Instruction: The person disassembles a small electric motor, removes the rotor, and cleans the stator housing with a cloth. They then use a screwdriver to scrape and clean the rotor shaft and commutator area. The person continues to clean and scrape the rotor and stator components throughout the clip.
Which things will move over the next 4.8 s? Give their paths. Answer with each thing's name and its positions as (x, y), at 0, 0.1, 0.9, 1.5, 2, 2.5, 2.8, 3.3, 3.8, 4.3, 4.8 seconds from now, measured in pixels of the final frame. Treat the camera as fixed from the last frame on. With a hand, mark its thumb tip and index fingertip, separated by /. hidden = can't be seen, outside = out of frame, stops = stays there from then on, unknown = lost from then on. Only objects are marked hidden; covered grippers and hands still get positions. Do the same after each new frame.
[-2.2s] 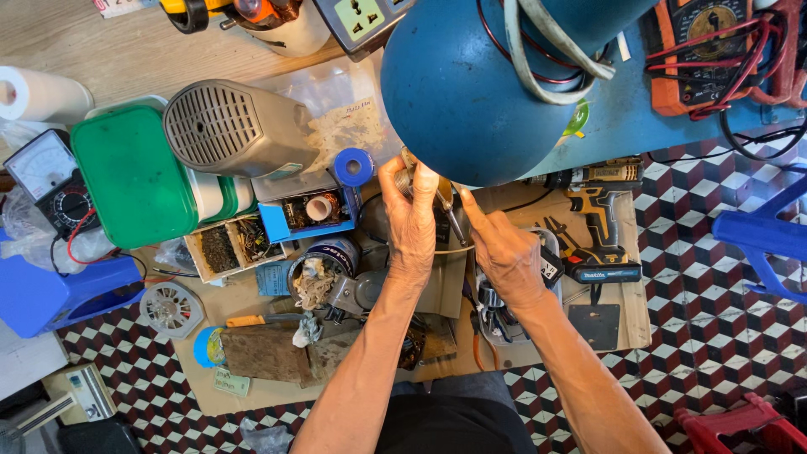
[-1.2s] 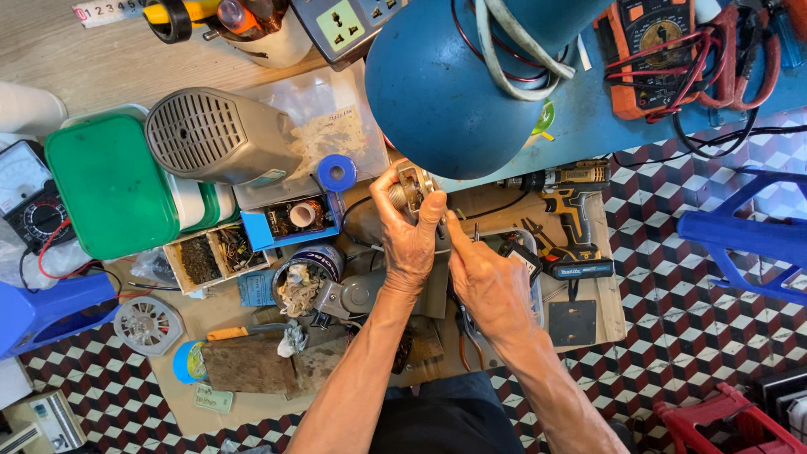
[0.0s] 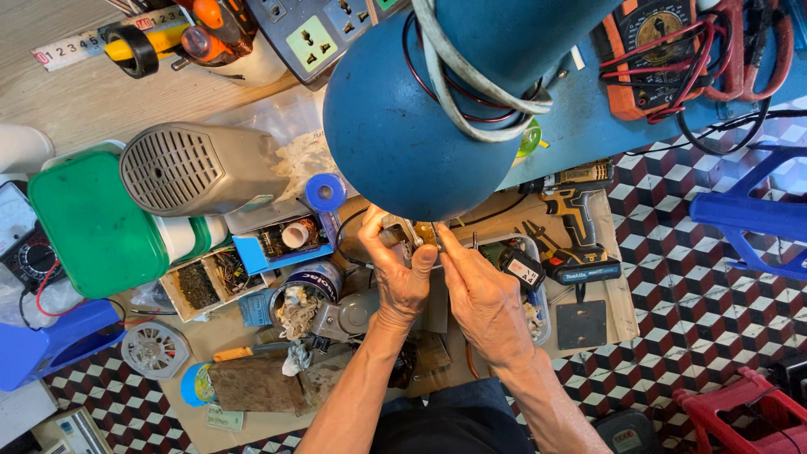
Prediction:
slim metal hand file: (436, 231) (438, 230) (438, 222) (439, 215) (425, 213) (425, 212) (429, 220) (425, 208) (431, 218) (442, 230) (435, 215)
left hand: (430, 255)/(389, 210) (432, 256)/(391, 210) (444, 256)/(401, 207) (434, 250)/(414, 220) (437, 253)/(416, 215) (434, 244)/(411, 214) (436, 246)/(417, 216) (442, 246)/(419, 215) (430, 241)/(420, 215) (368, 226)/(386, 218) (388, 209)/(416, 203)
right hand: (447, 263)/(444, 225) (447, 266)/(443, 228) (451, 258)/(444, 218) (454, 257)/(452, 222) (445, 257)/(440, 223) (441, 243)/(434, 210) (450, 268)/(440, 228) (451, 263)/(441, 223) (456, 268)/(444, 224) (471, 287)/(463, 246) (454, 256)/(446, 215)

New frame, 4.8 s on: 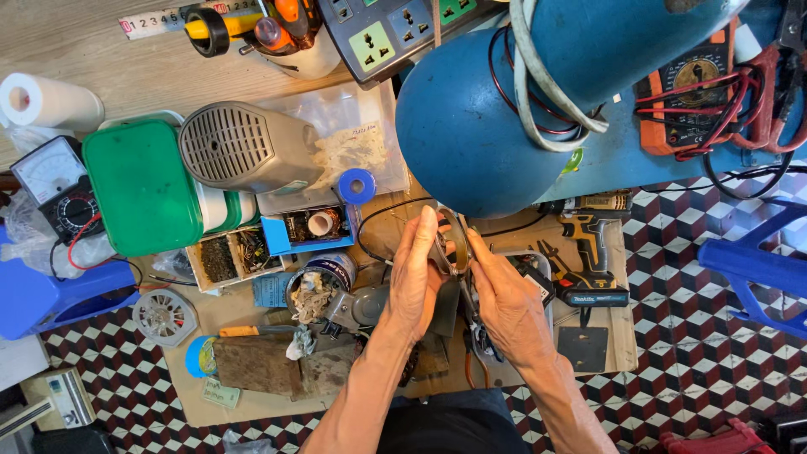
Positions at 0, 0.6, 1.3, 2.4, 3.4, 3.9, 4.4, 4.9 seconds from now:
round metal motor end housing with pin: (449, 242) (451, 246) (451, 249) (452, 248) (428, 233) (431, 232) (437, 235) (439, 237)
slim metal hand file: (464, 226) (463, 235) (464, 232) (462, 228) (459, 224) (452, 215) (456, 219) (446, 201)
left hand: (421, 215)/(446, 212) (430, 221)/(448, 216) (447, 232)/(447, 219) (426, 228)/(443, 222) (398, 192)/(431, 212) (407, 192)/(433, 210) (412, 198)/(436, 208) (418, 204)/(441, 213)
right hand: (477, 267)/(474, 227) (478, 279)/(471, 236) (476, 264)/(473, 226) (483, 270)/(471, 229) (496, 274)/(466, 225) (491, 273)/(467, 225) (477, 274)/(465, 227) (470, 265)/(462, 224)

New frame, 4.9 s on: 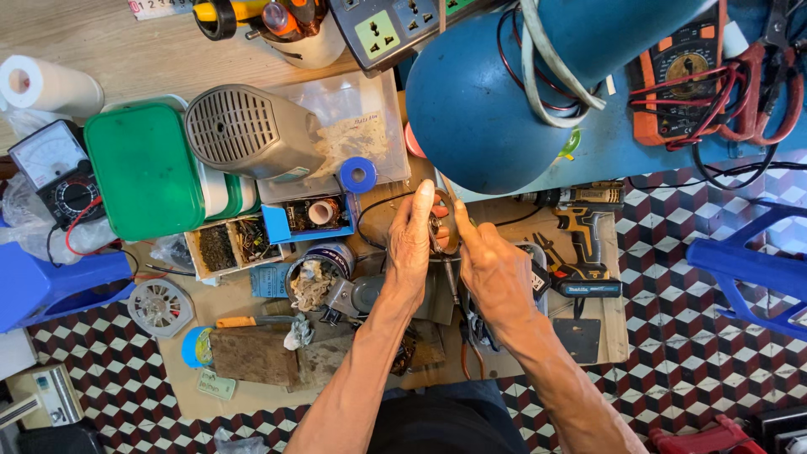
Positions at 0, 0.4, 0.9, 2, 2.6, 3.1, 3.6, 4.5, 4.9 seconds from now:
round metal motor end housing with pin: (440, 223) (443, 230) (446, 230) (452, 234) (433, 230) (424, 227) (424, 224) (428, 219) (431, 213)
slim metal hand file: (446, 189) (453, 195) (452, 192) (480, 210) (486, 222) (479, 230) (451, 206) (478, 216) (456, 197)
left hand: (421, 190)/(441, 201) (430, 197)/(441, 202) (442, 213)/(443, 206) (439, 221)/(442, 210) (400, 197)/(443, 208) (395, 191)/(435, 204) (395, 186)/(431, 203) (400, 177)/(431, 201) (407, 168)/(432, 199)
right hand: (470, 252)/(463, 211) (468, 251)/(462, 212) (468, 254)/(466, 219) (489, 254)/(489, 216) (492, 256)/(493, 221) (486, 259)/(488, 227) (476, 252)/(471, 218) (486, 259)/(483, 218) (477, 251)/(471, 214)

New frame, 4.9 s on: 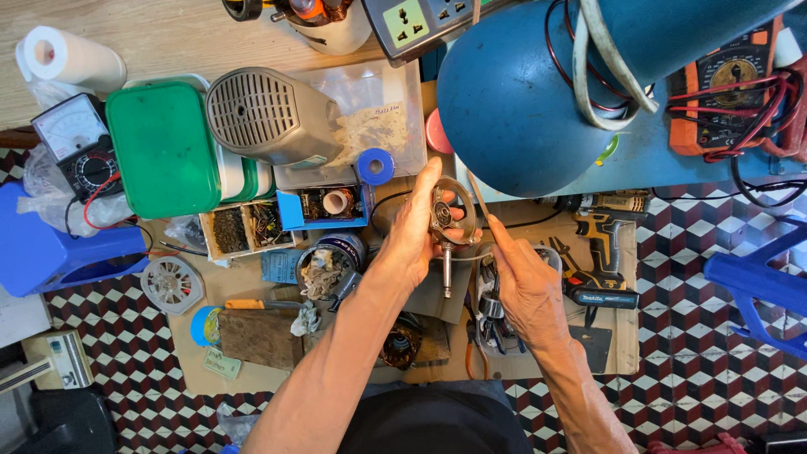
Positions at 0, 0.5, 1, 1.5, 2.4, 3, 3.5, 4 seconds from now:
round metal motor end housing with pin: (450, 211) (447, 202) (446, 196) (446, 194) (452, 198) (459, 199) (465, 200) (462, 206)
slim metal hand file: (478, 195) (474, 201) (472, 196) (474, 196) (468, 176) (472, 185) (476, 193) (479, 195)
left hand: (430, 163)/(451, 195) (435, 145)/(450, 183) (433, 145)/(446, 174) (439, 141)/(451, 184) (448, 146)/(460, 179) (448, 149)/(458, 181) (454, 154)/(451, 186) (473, 163)/(456, 169)

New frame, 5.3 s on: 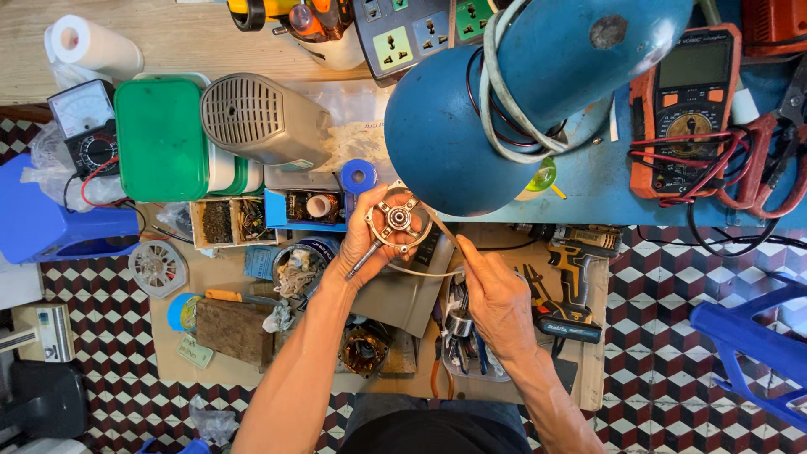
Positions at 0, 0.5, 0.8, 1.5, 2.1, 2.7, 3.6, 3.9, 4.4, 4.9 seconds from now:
round metal motor end housing with pin: (398, 218) (398, 217) (397, 217) (397, 219) (402, 216) (421, 234) (419, 231) (420, 232) (423, 236) (427, 251)
slim metal hand file: (439, 223) (436, 224) (440, 229) (434, 223) (433, 219) (469, 224) (443, 218) (438, 225) (438, 213) (442, 218)
left hand: (378, 184)/(410, 198) (380, 182)/(411, 198) (380, 181)/(410, 199) (380, 184)/(415, 197) (386, 181)/(416, 197) (406, 210)/(426, 210) (414, 217)/(419, 199) (414, 218)/(419, 200) (421, 232)/(418, 205) (440, 268)/(426, 223)
right hand: (466, 266)/(463, 235) (468, 269)/(454, 231) (474, 273)/(460, 234) (468, 273)/(455, 232) (458, 264)/(455, 235) (469, 275)/(475, 250) (449, 272)/(452, 238) (444, 279)/(446, 246) (442, 269)/(443, 236) (450, 271)/(452, 240)

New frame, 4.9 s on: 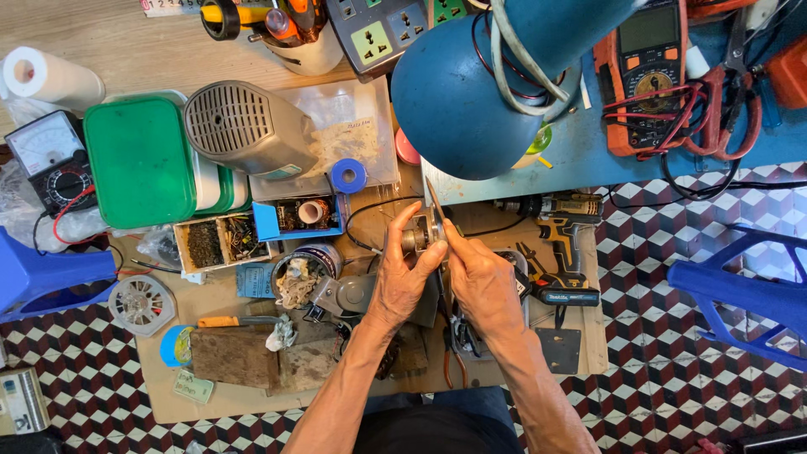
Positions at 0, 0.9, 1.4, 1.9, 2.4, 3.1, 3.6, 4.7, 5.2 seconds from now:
round metal motor end housing with pin: (425, 235) (431, 239) (434, 240) (437, 238) (435, 238) (430, 237) (400, 213) (407, 194) (409, 192)
left hand: (440, 248)/(419, 208) (454, 260)/(422, 210) (454, 261)/(424, 211) (463, 254)/(424, 213) (460, 254)/(421, 214) (442, 244)/(437, 228) (391, 213)/(397, 199) (390, 176)/(405, 180) (394, 172)/(407, 169)
right hand: (450, 250)/(447, 220) (464, 261)/(452, 227) (472, 265)/(459, 233) (482, 257)/(458, 224) (469, 250)/(447, 216) (472, 230)/(462, 203) (464, 233)/(464, 220) (450, 240)/(448, 210) (455, 249)/(450, 216)

